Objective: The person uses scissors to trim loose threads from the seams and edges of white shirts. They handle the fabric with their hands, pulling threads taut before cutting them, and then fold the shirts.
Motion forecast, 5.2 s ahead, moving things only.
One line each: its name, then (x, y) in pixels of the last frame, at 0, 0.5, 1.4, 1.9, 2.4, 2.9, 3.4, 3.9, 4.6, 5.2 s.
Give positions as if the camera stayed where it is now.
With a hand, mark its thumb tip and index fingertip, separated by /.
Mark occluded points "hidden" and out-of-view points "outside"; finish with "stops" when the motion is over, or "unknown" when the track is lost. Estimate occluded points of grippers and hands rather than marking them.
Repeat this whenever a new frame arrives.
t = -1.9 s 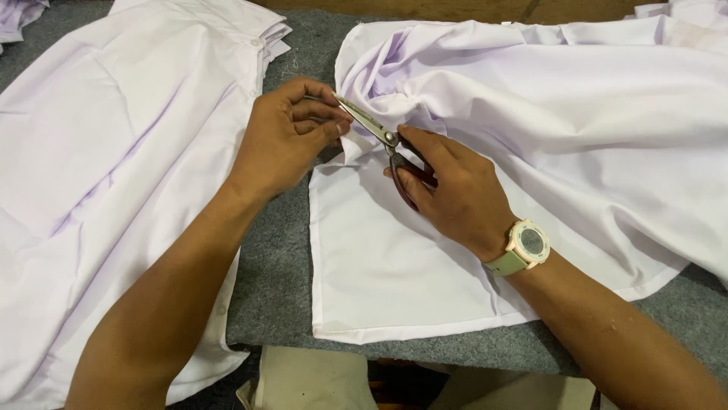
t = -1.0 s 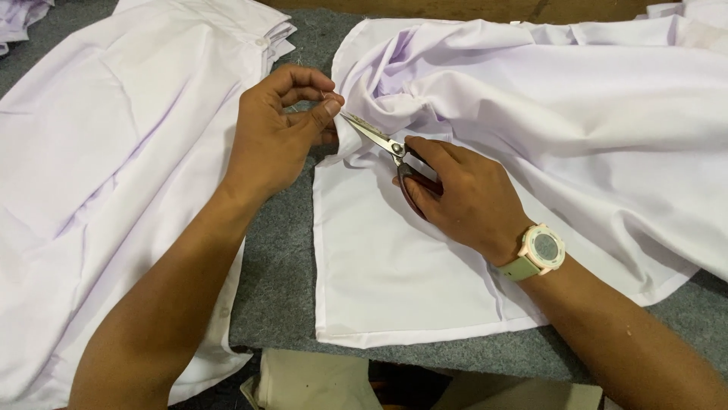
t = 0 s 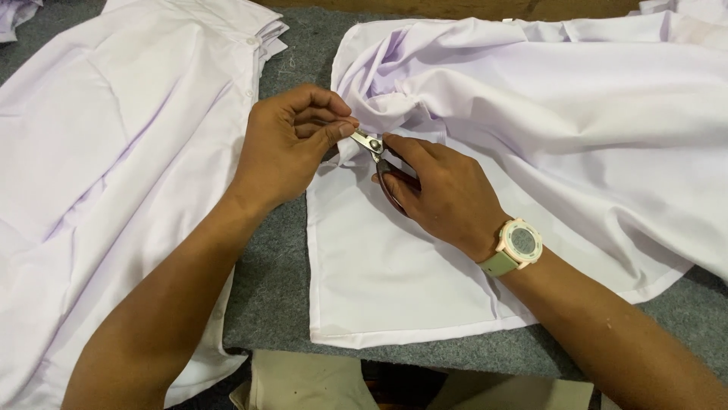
left hand: (355, 126)/(347, 118) (358, 125)/(353, 119) (324, 96)/(320, 89) (329, 98)/(325, 94) (330, 97)/(324, 93) (323, 89)/(313, 84) (329, 97)/(318, 88) (336, 103)/(322, 92) (345, 114)/(334, 104) (349, 120)/(338, 107)

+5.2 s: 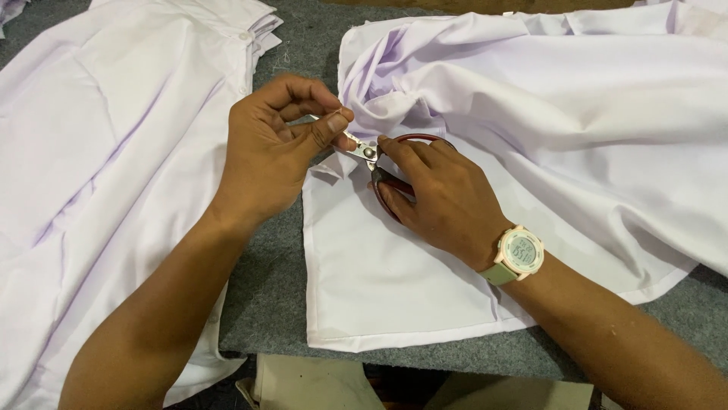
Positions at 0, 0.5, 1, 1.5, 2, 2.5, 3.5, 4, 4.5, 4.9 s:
red-handled scissors: (371, 155) (371, 155) (387, 148) (437, 131) (469, 159) stops
white shirt with chest badge: (497, 175) (501, 176) (502, 175) (494, 179) (488, 177) (499, 179) (509, 184) stops
left hand: (347, 119)/(336, 106) (346, 117)/(333, 105) (303, 90)/(286, 60) (322, 138)/(313, 84) (314, 141)/(323, 82) (367, 173)/(376, 104) (375, 156)/(353, 177) (357, 160)/(353, 181) (329, 142)/(333, 153) (289, 99)/(286, 128)
right hand: (383, 181)/(381, 141) (383, 182)/(381, 141) (404, 175)/(401, 136) (449, 160)/(444, 117) (497, 169)/(485, 141) (382, 189)/(398, 164) (402, 101)/(380, 90) (361, 54)/(354, 60) (367, 52)/(376, 55) (397, 16)/(412, 32)

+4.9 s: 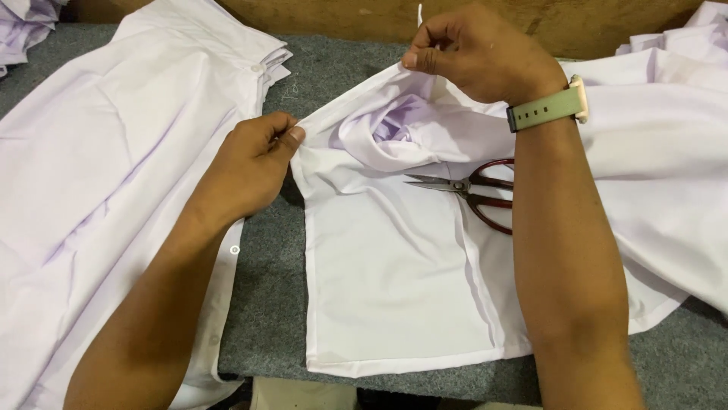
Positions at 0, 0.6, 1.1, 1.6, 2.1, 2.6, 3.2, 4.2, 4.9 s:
left hand: (298, 129)/(294, 156) (314, 143)/(316, 166) (321, 146)/(325, 160) (328, 135)/(328, 160) (365, 204)/(394, 176) (362, 235)/(371, 235) (343, 138)/(349, 129) outside (401, 133)/(395, 127)
right hand: (401, 57)/(414, 71) (420, 36)/(425, 46) (447, 17)/(458, 30) (433, 35)/(447, 47) outside/(489, 7) outside (440, 6)/(490, 19) (518, 13)/(480, 11) (519, 41)/(496, 40)

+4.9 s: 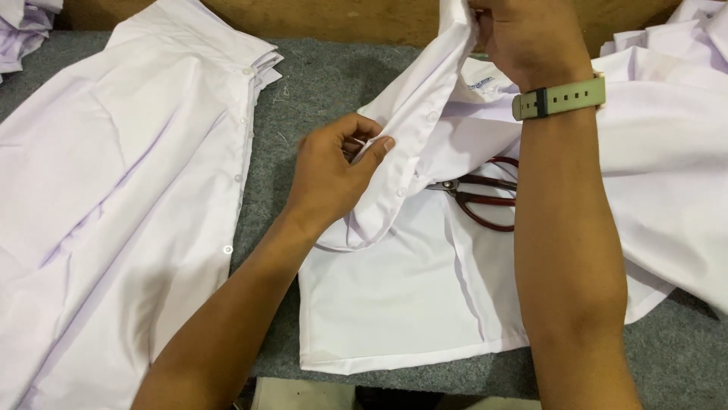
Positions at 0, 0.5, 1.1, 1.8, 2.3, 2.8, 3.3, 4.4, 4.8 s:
red-handled scissors: (454, 187) (454, 187) (454, 187) (454, 187) (454, 187) (459, 198) (465, 217) outside outside
white shirt with chest badge: (500, 207) (502, 211) (496, 210) (503, 237) (525, 216) (529, 221) (530, 215) (460, 231) (455, 228)
left hand: (389, 142)/(383, 136) (377, 160)/(381, 165) (357, 150)/(365, 136) (326, 126)/(326, 117) (329, 155)/(309, 202) (319, 222)/(326, 212) (272, 239)/(273, 230) (316, 344)/(324, 284) (309, 317)/(319, 266)
right hand: (504, 50)/(482, 50) (510, 41)/(495, 40) (366, 113)/(364, 96) (356, 233)/(385, 235) (530, 214)/(536, 171) (496, 215)/(508, 172) (491, 254)/(517, 216) unknown

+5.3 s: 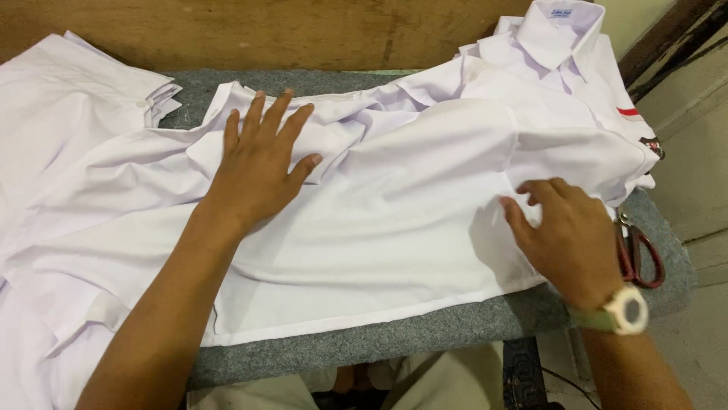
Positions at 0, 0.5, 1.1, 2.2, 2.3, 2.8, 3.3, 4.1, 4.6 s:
white shirt with chest badge: (358, 216) (352, 218) (343, 206) (344, 220) (340, 221) (339, 219) (341, 215) (333, 206) (329, 202)
left hand: (312, 159)/(305, 111) (269, 155)/(255, 121) (203, 113)/(169, 79) (241, 123)/(240, 125) (250, 130)/(237, 113) (248, 111)/(230, 123) (239, 121)/(248, 112) (191, 98)/(197, 89) (210, 95)/(213, 86)
right hand: (509, 206)/(525, 189) (467, 170)/(473, 168) (449, 67)/(457, 58) (305, 182)/(307, 186) (296, 187)/(300, 192) (282, 208)/(294, 214) (326, 171)/(340, 176) (410, 94)/(423, 67) (424, 89)/(437, 97)

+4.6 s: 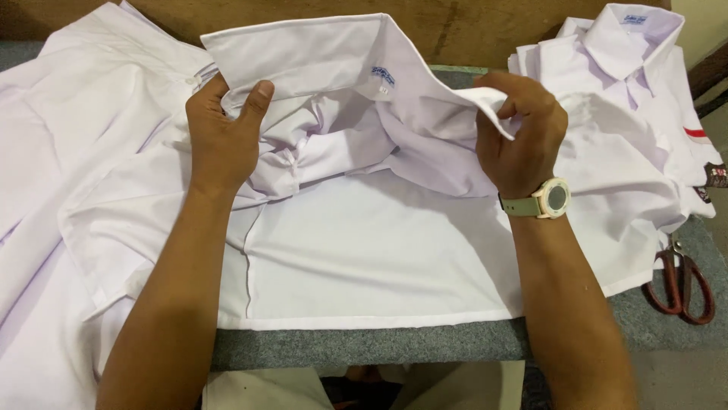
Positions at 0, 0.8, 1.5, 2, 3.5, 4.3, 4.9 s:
white shirt with chest badge: (370, 199) (363, 221) (360, 214) (351, 219) (334, 213) (331, 213) (340, 210)
left hand: (268, 81)/(270, 71) (303, 157)/(346, 152) (255, 99)/(264, 87) (346, 212)/(409, 189) (358, 190)/(389, 163) (402, 248)/(409, 230) (428, 164)/(428, 164)
right hand: (491, 93)/(506, 103) (363, 151)/(357, 155) (451, 208)/(464, 201) (402, 269)/(391, 262) (463, 149)/(480, 129) (499, 87)/(497, 94) (496, 99)/(499, 96)

